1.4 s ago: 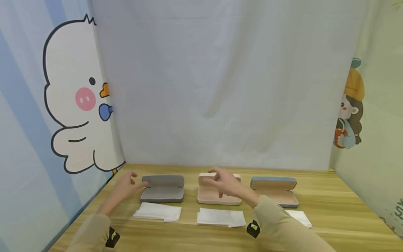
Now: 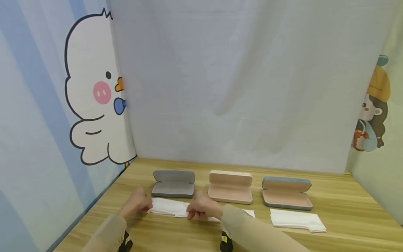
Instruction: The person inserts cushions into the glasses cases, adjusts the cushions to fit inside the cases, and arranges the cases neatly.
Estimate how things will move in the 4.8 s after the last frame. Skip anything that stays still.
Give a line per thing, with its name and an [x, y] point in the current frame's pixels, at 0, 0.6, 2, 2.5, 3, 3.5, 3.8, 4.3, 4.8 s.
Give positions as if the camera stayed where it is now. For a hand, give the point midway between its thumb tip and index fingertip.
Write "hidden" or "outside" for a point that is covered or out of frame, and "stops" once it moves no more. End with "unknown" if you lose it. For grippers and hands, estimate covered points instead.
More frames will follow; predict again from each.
folded white cloth: [169, 207] [172, 187] [172, 189] [172, 189] [172, 189] [172, 189] [172, 189] hidden hidden
left hand: [150, 203] [156, 183] [156, 182] [155, 180] [157, 184] stops
right hand: [187, 208] [187, 187] stops

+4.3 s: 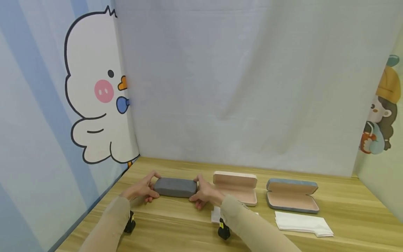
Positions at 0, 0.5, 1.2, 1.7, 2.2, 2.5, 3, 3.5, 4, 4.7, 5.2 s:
folded white cloth: [218, 215] [218, 215] [218, 215] [218, 215] [218, 215] [235, 217] [235, 218] [233, 193] [233, 195] [230, 195] [230, 195]
left hand: [160, 183] [161, 183] [163, 181] [185, 187] [207, 203] [212, 209] [215, 217] [213, 191] [211, 188] [209, 184] [208, 185]
right hand: [189, 186] [190, 186] [194, 182] [214, 182] [241, 195] [253, 214] [251, 216] [247, 193] stops

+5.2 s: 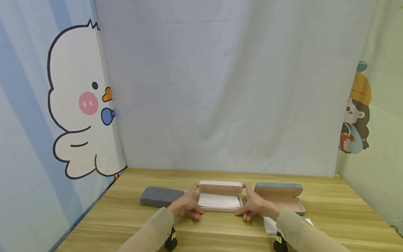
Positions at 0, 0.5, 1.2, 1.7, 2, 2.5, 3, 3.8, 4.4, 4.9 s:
folded white cloth: [272, 225] [272, 225] [272, 225] [272, 225] [272, 225] [272, 225] [290, 226] [285, 207] [280, 204] [282, 205]
left hand: [198, 193] [199, 193] [201, 195] [201, 197] [200, 198] [239, 206] [265, 218] [261, 202] [257, 199] [256, 195]
right hand: [233, 197] [232, 196] [232, 197] [232, 197] [233, 197] [272, 193] [301, 218] [296, 207] [292, 201] [292, 193]

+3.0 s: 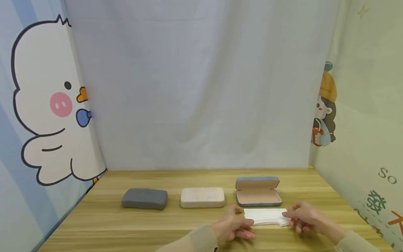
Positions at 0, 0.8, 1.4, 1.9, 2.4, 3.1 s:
folded white cloth: [267, 217] [263, 200] stops
left hand: [244, 212] [241, 197] [238, 194] [237, 190] [239, 193] [241, 193]
right hand: [278, 209] [272, 199] [270, 193] [269, 186] [272, 186] [273, 187]

